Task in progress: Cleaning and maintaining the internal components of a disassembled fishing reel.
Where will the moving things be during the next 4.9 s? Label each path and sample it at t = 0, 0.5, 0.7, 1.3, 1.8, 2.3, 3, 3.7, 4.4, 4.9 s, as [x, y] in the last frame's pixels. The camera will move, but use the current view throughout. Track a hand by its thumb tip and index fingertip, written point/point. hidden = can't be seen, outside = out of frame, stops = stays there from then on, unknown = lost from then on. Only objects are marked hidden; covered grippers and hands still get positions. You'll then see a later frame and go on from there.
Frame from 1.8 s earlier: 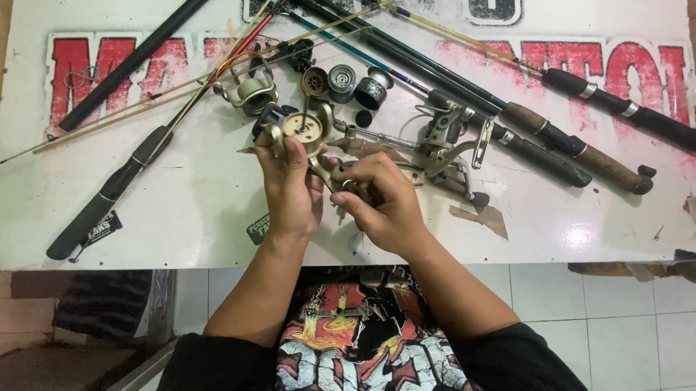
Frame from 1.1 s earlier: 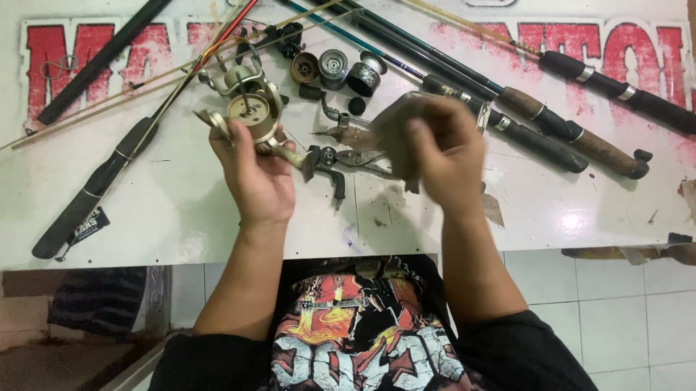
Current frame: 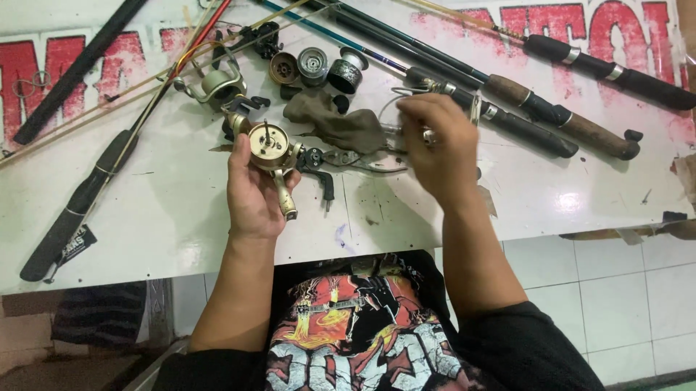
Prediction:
gold spinning reel body: [270, 148] [295, 152] [296, 152] [307, 153] [310, 152] [304, 134] [307, 109] [299, 68] [298, 86] [308, 79]
small dark cleaning tool: hidden hidden hidden hidden [348, 130] [336, 113] hidden hidden hidden hidden
left hand: [240, 136]/[268, 130] [268, 136]/[287, 129] [271, 136]/[288, 130] [281, 139]/[299, 128] [282, 137]/[302, 125] [278, 118]/[301, 102] [280, 84]/[311, 76] [267, 51]/[308, 38] [267, 47]/[310, 55] [254, 54]/[300, 39]
right hand: [401, 115]/[395, 106] [412, 146]/[403, 136] [408, 153]/[402, 148] [423, 176]/[419, 171] [354, 144]/[341, 129] [344, 121]/[330, 103] [340, 116]/[331, 90] [331, 67]/[329, 41] [323, 85]/[310, 57] [334, 76]/[319, 52]

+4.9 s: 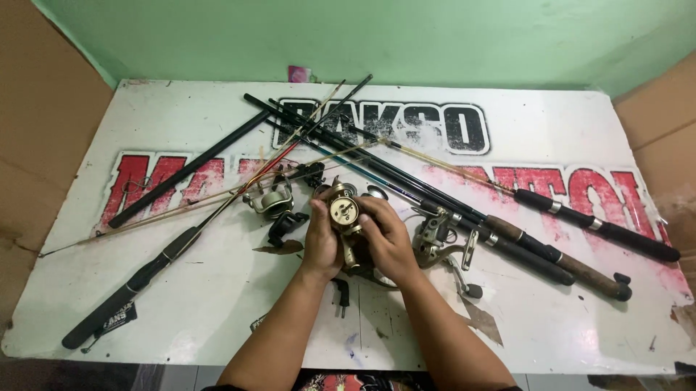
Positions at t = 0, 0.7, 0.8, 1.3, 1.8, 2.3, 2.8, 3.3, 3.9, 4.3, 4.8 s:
gold spinning reel body: [345, 215] [355, 204] [354, 204] [356, 205] [345, 210] [344, 210] [342, 208] [350, 212] stops
small dark cleaning tool: hidden [373, 194] [373, 196] [373, 197] [362, 203] [364, 204] [366, 205] [368, 206] [364, 207] hidden hidden
left hand: [311, 197]/[342, 188] [350, 196]/[355, 176] [347, 197]/[350, 175] [342, 201]/[351, 173] [327, 201]/[341, 181] [325, 202]/[340, 181] [324, 200]/[334, 181] [337, 210]/[344, 187] [335, 209]/[338, 186] [342, 214]/[339, 188] [336, 208]/[341, 186]
right hand: [364, 216]/[355, 199] [373, 211]/[376, 194] [372, 211]/[374, 195] [371, 209]/[372, 193] [362, 214]/[362, 199] [363, 216]/[362, 201] [363, 218]/[359, 204] [367, 216]/[365, 199] stops

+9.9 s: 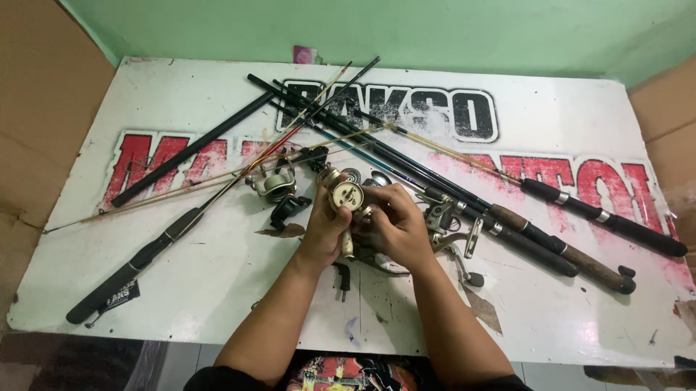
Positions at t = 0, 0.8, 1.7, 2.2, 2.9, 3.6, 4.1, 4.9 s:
left hand: [341, 206]/[343, 175] [336, 202]/[351, 174] [325, 191]/[337, 176] [360, 216]/[350, 174] [343, 203]/[346, 172] [330, 187]/[341, 170] [336, 193]/[357, 184] [322, 194]/[344, 187]

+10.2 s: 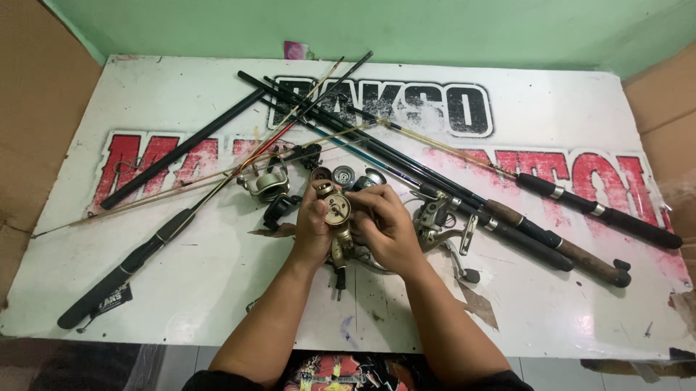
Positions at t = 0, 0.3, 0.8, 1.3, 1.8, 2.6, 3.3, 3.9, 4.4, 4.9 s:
small dark cleaning tool: [352, 200] [353, 200] [351, 200] [352, 201] [349, 213] [345, 214] [344, 213] [344, 213] [343, 208] [343, 207]
right hand: [361, 211]/[350, 194] [361, 212]/[348, 190] [358, 212]/[346, 190] [359, 215]/[349, 194] [361, 229]/[347, 207] [350, 235]/[342, 208] [353, 230]/[344, 208] [355, 230]/[345, 206] [351, 224]/[342, 200] [349, 224]/[341, 200]

